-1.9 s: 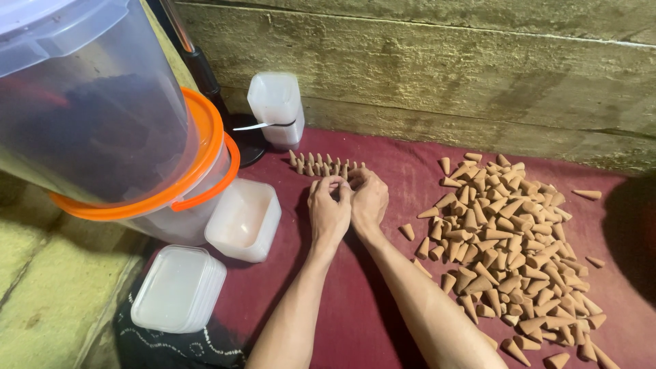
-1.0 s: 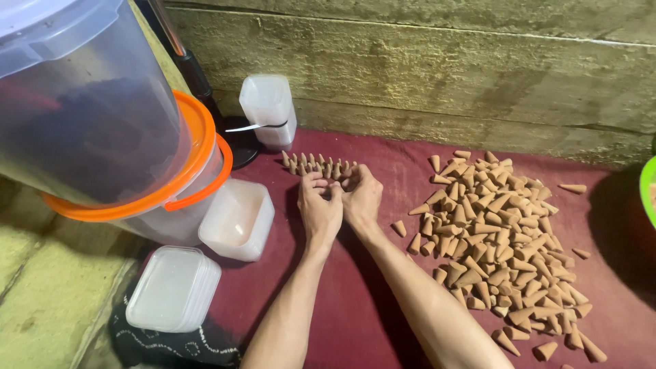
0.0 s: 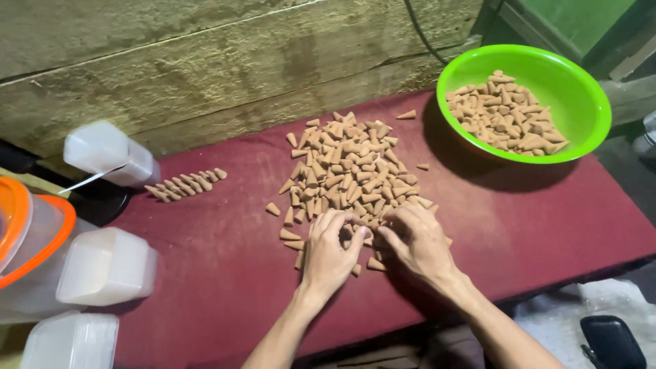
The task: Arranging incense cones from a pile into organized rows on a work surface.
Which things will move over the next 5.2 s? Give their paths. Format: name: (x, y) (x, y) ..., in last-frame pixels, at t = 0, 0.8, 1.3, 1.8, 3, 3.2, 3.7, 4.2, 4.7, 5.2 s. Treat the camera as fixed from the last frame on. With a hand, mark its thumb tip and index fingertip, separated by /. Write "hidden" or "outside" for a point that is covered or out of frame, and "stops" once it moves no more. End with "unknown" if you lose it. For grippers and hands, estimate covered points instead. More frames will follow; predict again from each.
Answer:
tan incense cone: hidden hidden (357, 199) (222, 189) (223, 184) (215, 179) stops
left hand: (363, 228)/(359, 220) (420, 214)/(413, 204) (356, 203)/(353, 195) (222, 195)/(221, 191) (208, 195)/(207, 191) (197, 199)/(199, 193) stops
right hand: (381, 228)/(384, 219) (424, 209)/(428, 203) (360, 208)/(359, 191) (226, 199)/(222, 186) (215, 190)/(223, 174) (207, 187)/(214, 170) (204, 180)/(204, 173) (206, 179)/(208, 176) (204, 181)/(207, 176) (206, 185)/(211, 172)

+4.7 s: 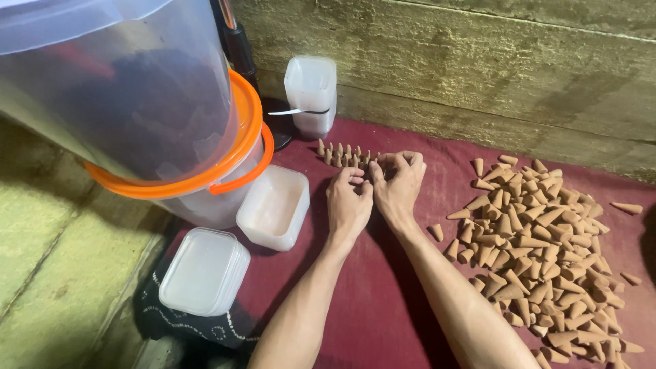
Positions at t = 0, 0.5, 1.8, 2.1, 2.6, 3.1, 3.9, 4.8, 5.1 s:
tan incense cone: hidden hidden hidden hidden hidden hidden (538, 346) (388, 168) (385, 168)
left hand: (366, 183)/(362, 176) (366, 184)/(362, 176) (410, 217)/(404, 207) (529, 309)/(524, 293) (558, 354)/(549, 337) (549, 344)/(545, 338) (529, 357)/(546, 347) (382, 194)/(383, 170) (379, 194)/(378, 171)
right hand: (373, 166)/(379, 163) (370, 171)/(385, 160) (444, 235)/(464, 221) (577, 335)/(599, 325) outside outside (532, 350)/(549, 338) (383, 177)/(390, 169) (381, 176)/(387, 166)

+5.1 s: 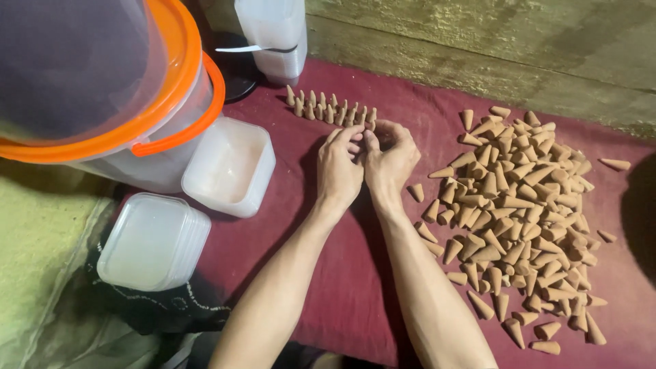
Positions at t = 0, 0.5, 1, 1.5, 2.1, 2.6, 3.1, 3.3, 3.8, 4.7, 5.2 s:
tan incense cone: hidden hidden hidden hidden hidden hidden hidden (597, 300) (602, 306) (335, 131) (312, 122)
left hand: (363, 154)/(363, 128) (361, 155)/(367, 133) (362, 154)/(367, 131) (367, 155)/(371, 127) (473, 231)/(500, 208) (577, 320)/(593, 304) (591, 327)/(587, 310) (614, 326)/(619, 302) (603, 315)/(608, 302) (331, 148)/(329, 134) (315, 135)/(303, 128)
right hand: (366, 133)/(373, 123) (366, 134)/(373, 120) (366, 132)/(373, 120) (378, 141)/(389, 121) (490, 223)/(507, 207) (593, 311)/(595, 300) (576, 308)/(580, 300) (604, 319)/(609, 308) (594, 313)/(592, 291) (329, 146)/(335, 131) (306, 130)/(316, 125)

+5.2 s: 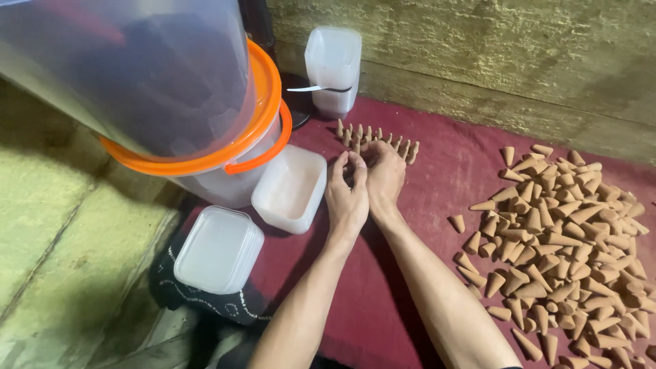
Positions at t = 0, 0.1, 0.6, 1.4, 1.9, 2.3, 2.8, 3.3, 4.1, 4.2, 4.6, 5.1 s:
left hand: (360, 160)/(348, 153) (361, 161)/(347, 153) (367, 164)/(350, 152) (371, 166)/(348, 154) (372, 165)/(350, 153) (372, 165)/(352, 153) (361, 156)/(351, 153) (343, 153)/(353, 153) (340, 154)/(349, 153) (339, 155)/(349, 153) (389, 183)/(372, 171) (485, 216)/(494, 209)
right hand: (351, 155)/(360, 151) (350, 154)/(359, 152) (351, 155)/(361, 152) (351, 155)/(358, 152) (353, 155)/(360, 151) (353, 154)/(360, 151) (354, 158)/(361, 150) (352, 157)/(358, 151) (355, 165)/(363, 148) (359, 167)/(363, 149) (421, 201)/(425, 188) (503, 218)/(506, 207)

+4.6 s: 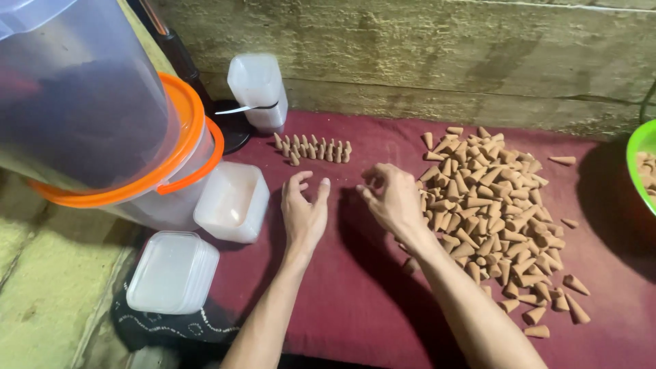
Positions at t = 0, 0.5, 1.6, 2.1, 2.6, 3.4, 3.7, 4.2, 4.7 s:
tan incense cone: hidden hidden (409, 175) (330, 150) (304, 157) stops
left hand: (326, 182)/(311, 174) (416, 196)/(423, 189) (407, 184)/(414, 172) (325, 163)/(324, 148) (300, 181)/(299, 170) (298, 182)/(296, 168) (299, 180)/(297, 168) (357, 157)/(357, 151) (433, 221)/(439, 201)
right hand: (361, 193)/(363, 182) (435, 196)/(437, 186) (412, 181)/(412, 174) (339, 150)/(342, 145) (306, 161)/(310, 154) (303, 163)/(309, 154) (303, 165)/(310, 155) (353, 181)/(354, 165) (446, 230)/(444, 209)

